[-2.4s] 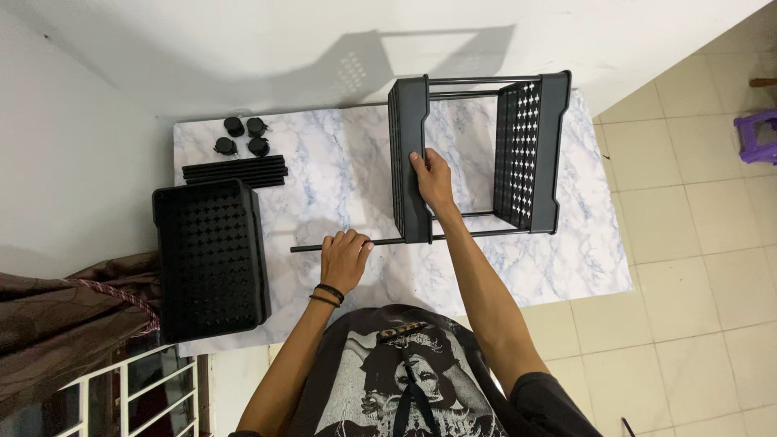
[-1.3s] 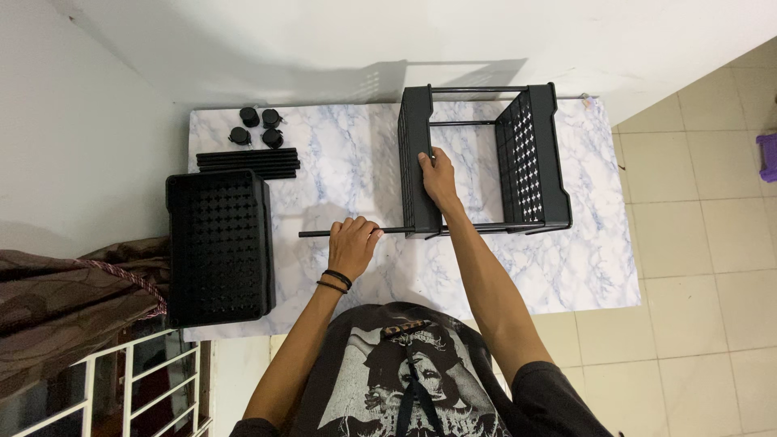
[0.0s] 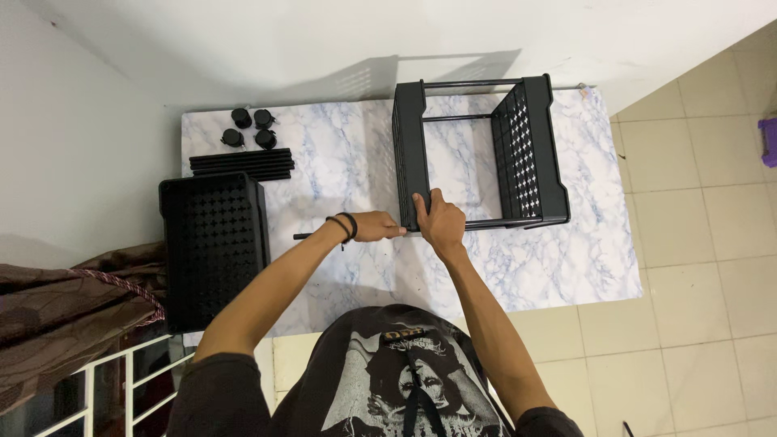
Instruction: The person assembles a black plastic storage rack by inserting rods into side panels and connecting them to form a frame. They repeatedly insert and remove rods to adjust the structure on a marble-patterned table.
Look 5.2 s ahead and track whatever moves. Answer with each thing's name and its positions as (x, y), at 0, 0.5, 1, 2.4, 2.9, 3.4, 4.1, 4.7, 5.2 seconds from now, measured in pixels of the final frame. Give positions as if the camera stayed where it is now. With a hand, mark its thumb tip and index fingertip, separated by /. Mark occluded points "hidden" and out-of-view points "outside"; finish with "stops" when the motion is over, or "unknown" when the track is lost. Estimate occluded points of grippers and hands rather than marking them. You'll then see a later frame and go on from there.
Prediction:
left hand: (406, 232)/(379, 238) (398, 239)/(384, 235) (397, 239)/(398, 231) (397, 243)/(388, 221) (397, 238)/(382, 235) (403, 233)/(387, 242) (398, 239)/(378, 238) (401, 231)/(374, 238) (408, 233)/(379, 243)

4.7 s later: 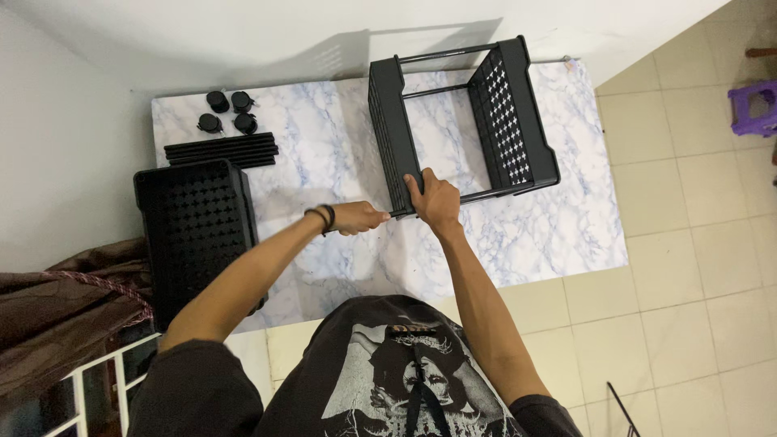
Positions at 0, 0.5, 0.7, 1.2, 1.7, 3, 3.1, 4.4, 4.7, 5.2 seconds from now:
black plastic rack frame: (461, 126) (457, 125) (459, 127) (462, 123) (460, 124) (463, 124) (463, 122) (426, 123) stops
black rod: (347, 223) (336, 230) (337, 232) (345, 227) (346, 229) (349, 229) (344, 231) (237, 213) (199, 166) (180, 150)
left hand: (388, 216)/(361, 224) (395, 218)/(367, 230) (387, 212)/(363, 222) (388, 222)/(371, 222) (397, 216)/(376, 229) (392, 221)/(374, 232) (392, 221)/(375, 235) (265, 210)/(259, 207) (153, 182)/(143, 176) (117, 148)/(121, 143)
right hand: (408, 177)/(425, 188) (406, 178)/(425, 187) (407, 177)/(425, 188) (409, 174)/(426, 184) (409, 175)/(427, 185) (414, 173)/(431, 184) (414, 173)/(431, 184) (302, 187)/(298, 186) (283, 148)/(279, 147) (241, 140)/(244, 138)

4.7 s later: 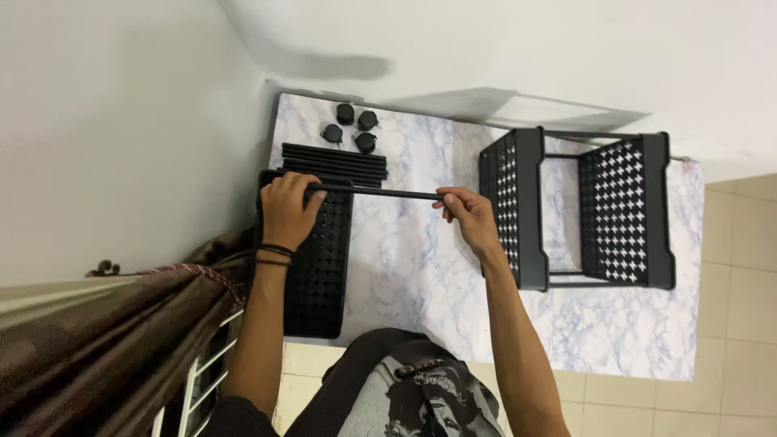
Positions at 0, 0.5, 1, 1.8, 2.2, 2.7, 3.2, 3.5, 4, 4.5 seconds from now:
black plastic rack frame: (575, 209) (575, 209) (575, 209) (575, 209) (575, 209) (575, 209) (575, 209) (575, 209) (588, 230) (582, 222)
black rod: (367, 191) (329, 158) (332, 161) (335, 164) stops
left hand: (322, 193)/(315, 184) (276, 139)/(279, 134) (285, 156)/(285, 151) (289, 160)/(284, 156) (286, 152)/(281, 149) (306, 133)/(303, 133) (434, 252)/(434, 243) (491, 299)/(487, 267) (534, 301)/(536, 259) (525, 292)/(535, 253)
right hand: (445, 197)/(437, 193) (385, 165)/(386, 163) (383, 168)/(385, 164) (384, 171)/(388, 167) (390, 171)/(395, 166) (419, 210)/(420, 208) (490, 288)/(491, 285) (535, 301)/(543, 294) (535, 301)/(538, 295) (528, 293)/(534, 289)

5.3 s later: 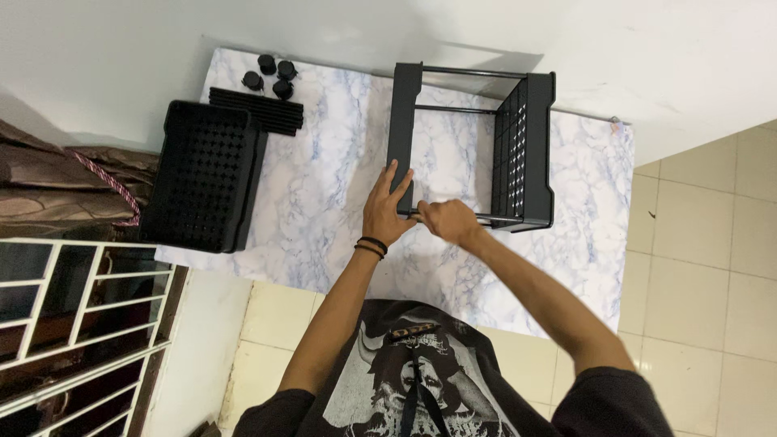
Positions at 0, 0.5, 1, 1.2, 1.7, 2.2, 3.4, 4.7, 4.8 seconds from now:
black plastic rack frame: (471, 148) (482, 152) (479, 151) (481, 150) (484, 159) (489, 161) (490, 162) stops
left hand: (420, 218)/(412, 170) (413, 218)/(415, 169) (416, 217)/(415, 168) (414, 218)/(417, 168) (410, 219)/(418, 167) (406, 218)/(420, 168) (404, 217)/(421, 165) (410, 219)/(418, 165) (411, 219)/(418, 164)

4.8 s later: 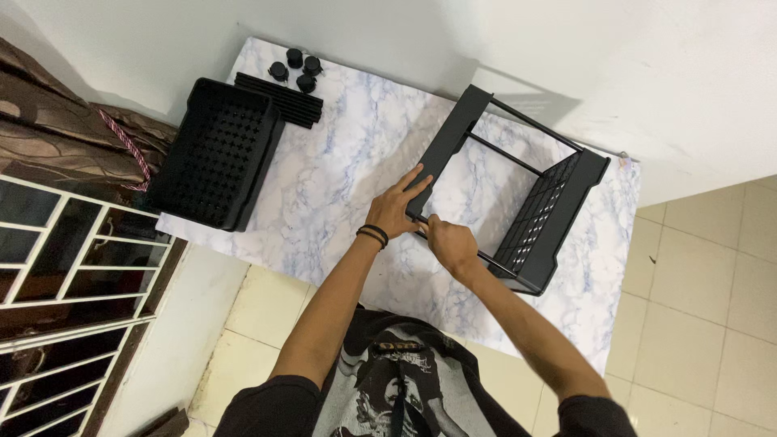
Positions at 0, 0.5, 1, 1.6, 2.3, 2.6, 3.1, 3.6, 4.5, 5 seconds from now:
black plastic rack frame: (506, 189) (503, 192) (472, 230) (466, 237) (464, 249) (462, 250) (464, 248) (466, 254) stops
left hand: (420, 228)/(434, 176) (420, 236)/(430, 184) (395, 287)/(400, 231) (387, 242)/(389, 218) (432, 151)/(436, 156) stops
right hand: (421, 227)/(437, 230) (419, 234)/(433, 236) (394, 287)/(401, 283) (413, 250)/(416, 247) (450, 160)/(446, 176) (443, 168)/(446, 186) (442, 171)/(454, 171) (440, 171)/(459, 187) (440, 172)/(464, 183) (446, 175)/(460, 178)

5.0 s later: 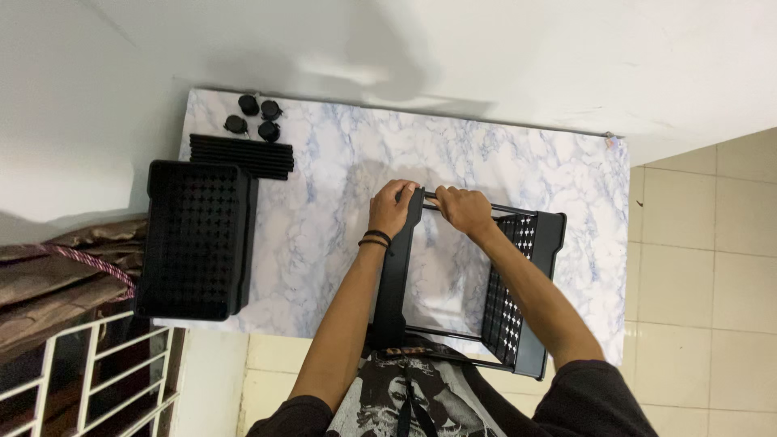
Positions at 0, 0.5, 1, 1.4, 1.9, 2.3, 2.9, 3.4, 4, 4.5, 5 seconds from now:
black plastic rack frame: (467, 280) (465, 280) (465, 281) (466, 283) (467, 283) (468, 282) (467, 279) (473, 280) (478, 253) (476, 218) (481, 217)
left hand: (412, 183)/(416, 185) (416, 185)/(419, 188) (414, 184)/(417, 187) (416, 185)/(419, 187) (418, 185)/(420, 188) (418, 183)/(421, 186) (418, 182)/(423, 184) (411, 228)/(395, 198) (402, 248)/(389, 222) (403, 210)/(389, 186) (411, 241)/(386, 193)
right hand: (431, 199)/(446, 198) (428, 203)/(449, 211) (430, 200)/(433, 195) (428, 196)/(439, 202) (431, 198)/(439, 200) (434, 201)/(446, 200) (436, 206)/(439, 193) (420, 308)/(421, 291) (407, 315)/(415, 320) (406, 281)/(409, 280) (403, 281)/(408, 283)

